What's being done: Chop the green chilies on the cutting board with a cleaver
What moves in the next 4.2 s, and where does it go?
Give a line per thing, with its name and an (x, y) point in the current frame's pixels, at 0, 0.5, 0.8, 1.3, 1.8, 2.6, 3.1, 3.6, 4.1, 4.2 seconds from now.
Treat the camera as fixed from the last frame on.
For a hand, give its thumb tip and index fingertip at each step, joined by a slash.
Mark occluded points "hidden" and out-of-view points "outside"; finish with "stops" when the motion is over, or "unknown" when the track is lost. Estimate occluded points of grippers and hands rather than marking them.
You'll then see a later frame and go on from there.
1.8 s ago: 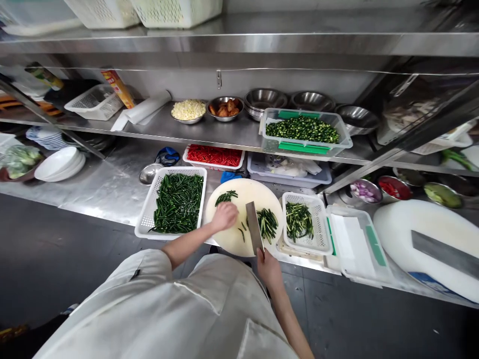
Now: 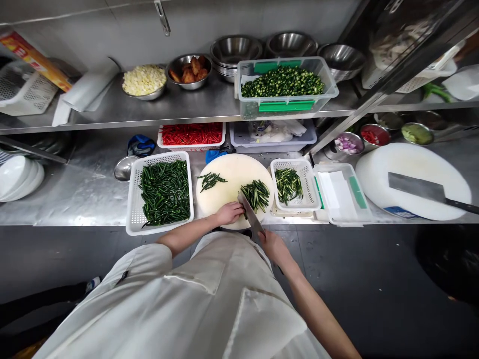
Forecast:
steel cleaver with black handle: (253, 218) (246, 220) (252, 214) (247, 217) (242, 207) (250, 219) (244, 221) (248, 219) (244, 207) (240, 218)
left hand: (240, 215)/(245, 214) (223, 184)/(225, 182) (227, 200)/(231, 198) (234, 213)/(239, 213) (234, 212)/(238, 211) (238, 216)/(243, 215) (220, 182)/(223, 181) (238, 219)/(242, 218) (222, 193)/(224, 191) (213, 185)/(212, 182)
right hand: (261, 235)/(261, 240) (256, 236)/(256, 243) (259, 232)/(259, 239) (255, 233)/(256, 238) (248, 222)/(248, 226) (257, 234)/(257, 239) (254, 236)/(254, 244) (257, 236)/(258, 242) (250, 224)/(249, 228) (250, 233)/(250, 239)

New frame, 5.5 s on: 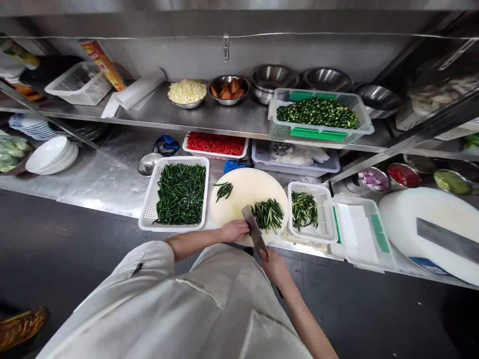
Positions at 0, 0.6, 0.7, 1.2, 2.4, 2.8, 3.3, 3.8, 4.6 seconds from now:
steel cleaver with black handle: (255, 232) (262, 234) (259, 235) (257, 218) (258, 238) (251, 226) (254, 240) (256, 237) (252, 231)
left hand: (247, 235)/(251, 235) (246, 224)/(249, 224) (246, 224)/(249, 224) (245, 222)/(248, 221) (242, 230)/(246, 230) (243, 230)/(247, 230) (226, 198)/(227, 195) (244, 230)/(249, 230) (241, 224)/(245, 224)
right hand: (262, 250)/(260, 254) (268, 253)/(267, 259) (268, 255)/(267, 262) (260, 234)/(258, 238) (267, 258)/(267, 266) (257, 244)/(256, 249) (264, 258)/(263, 267) (265, 256)/(265, 263) (259, 250)/(259, 253)

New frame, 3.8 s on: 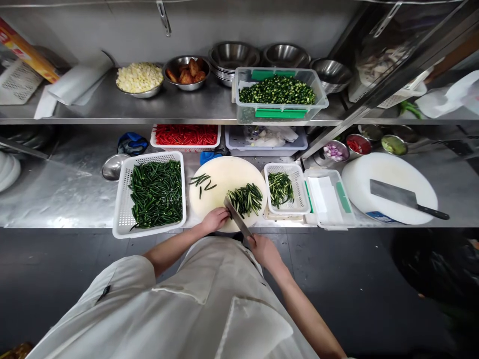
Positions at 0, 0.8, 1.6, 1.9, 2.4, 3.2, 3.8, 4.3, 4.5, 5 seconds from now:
steel cleaver with black handle: (239, 221) (236, 217) (233, 211) (236, 226) (238, 222) (243, 224) (242, 220) (237, 226) (241, 220) (241, 224)
left hand: (227, 218)/(232, 216) (224, 212)/(227, 211) (224, 215)/(226, 214) (211, 190)/(212, 188) (227, 221)/(231, 220) (231, 220)/(235, 218) (233, 220)/(236, 219) (199, 197)/(204, 194) (217, 210)/(221, 209) (226, 217)/(231, 215)
right hand: (249, 237)/(250, 243) (243, 233)/(244, 236) (241, 226)/(241, 230) (248, 242)/(248, 250) (249, 239)/(249, 245) (254, 240)/(255, 246) (252, 235)/(252, 240) (248, 241)/(248, 249) (250, 237)/(251, 244) (252, 239)/(252, 245)

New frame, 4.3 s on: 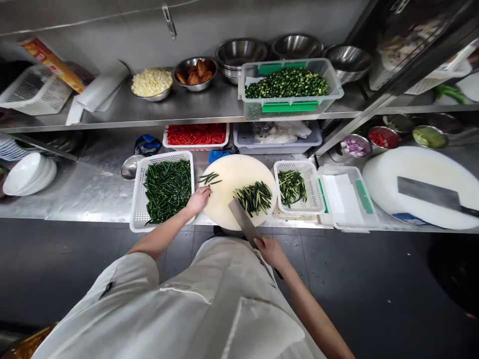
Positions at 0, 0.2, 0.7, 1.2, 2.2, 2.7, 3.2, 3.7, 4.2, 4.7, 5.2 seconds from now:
steel cleaver with black handle: (246, 224) (250, 218) (249, 222) (245, 207) (239, 209) (245, 218) (247, 219) (244, 223) (246, 219) (239, 206) (246, 212)
left hand: (208, 194)/(213, 192) (226, 208)/(230, 207) (234, 214)/(239, 213) (231, 206)/(235, 205) (234, 218)/(238, 218) (217, 185)/(220, 183) (235, 217)/(240, 216) (215, 189)/(218, 185) (234, 217)/(238, 216) (217, 189)/(221, 185) (229, 207)/(233, 205)
right hand: (257, 240)/(257, 247) (259, 235)/(260, 242) (260, 238)/(261, 244) (252, 222)/(252, 227) (247, 224)/(248, 228) (255, 233)/(255, 241) (255, 236)/(255, 241) (255, 238)/(255, 246) (254, 236)/(255, 242) (246, 223)/(245, 228) (254, 230)/(255, 236)

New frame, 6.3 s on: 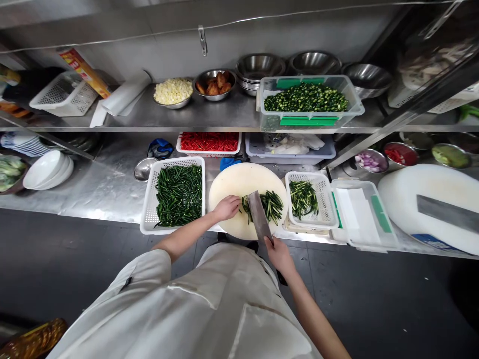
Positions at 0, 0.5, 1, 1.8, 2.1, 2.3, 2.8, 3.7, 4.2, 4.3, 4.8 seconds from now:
steel cleaver with black handle: (260, 220) (258, 231) (260, 232) (255, 223) (250, 215) (252, 215) (256, 223) (268, 207) (285, 218) (282, 219) (284, 223)
curved green chili: hidden (240, 211) (230, 204) (230, 204) (230, 204) (230, 204) (237, 217) hidden hidden hidden hidden
left hand: (239, 207)/(243, 204) (234, 210)/(238, 209) (245, 225)/(249, 224) (243, 220)/(247, 220) (244, 220)/(246, 221) (240, 219)/(242, 217) (234, 216)/(238, 215) (236, 210)/(235, 211) (239, 199)/(242, 202) (238, 194)/(239, 195) (232, 197)/(234, 194)
right hand: (266, 238)/(264, 243) (267, 251)/(266, 259) (271, 252)/(270, 259) (262, 240)/(262, 244) (259, 236)/(260, 238) (261, 232)/(261, 236) (264, 243)/(265, 249) (272, 225)/(269, 234) (288, 236)/(288, 240) (285, 237)/(285, 241) (286, 241)/(285, 246)

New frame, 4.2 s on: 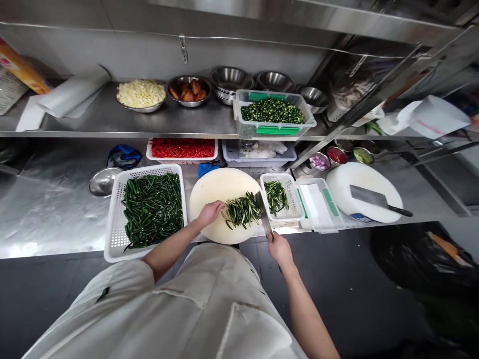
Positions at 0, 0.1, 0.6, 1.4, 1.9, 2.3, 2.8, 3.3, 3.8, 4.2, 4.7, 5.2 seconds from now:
steel cleaver with black handle: (265, 217) (263, 219) (264, 222) (265, 221) (255, 228) (280, 217) (306, 210) (276, 204) (263, 204) (253, 217) (288, 201) (310, 219)
pile of sliced green chili strips: (242, 210) (242, 210) (242, 210) (242, 210) (239, 204) (268, 190) (291, 194) stops
small bunch of green chili strips: hidden hidden hidden hidden hidden (297, 204) (297, 204) (293, 204) (292, 196) (301, 188) (370, 179) hidden
left hand: (222, 205)/(225, 207) (220, 201)/(221, 201) (214, 204)/(215, 200) (256, 225)/(258, 208) (248, 209)/(246, 204) (277, 198)/(276, 190) (264, 183)/(261, 176) (239, 228)/(240, 210) (240, 206)/(233, 194) (245, 199)/(239, 191) (283, 186)/(282, 179) (241, 202)/(234, 194)
right hand: (269, 234)/(269, 238) (267, 235)/(267, 239) (268, 239)/(268, 243) (270, 234)/(272, 242) (254, 231)/(257, 237) (282, 224)/(282, 230) (308, 222)/(308, 231) (279, 213)/(281, 219) (271, 215)/(276, 219) (254, 227)/(255, 230) (289, 212)/(290, 219) (315, 231)/(313, 239)

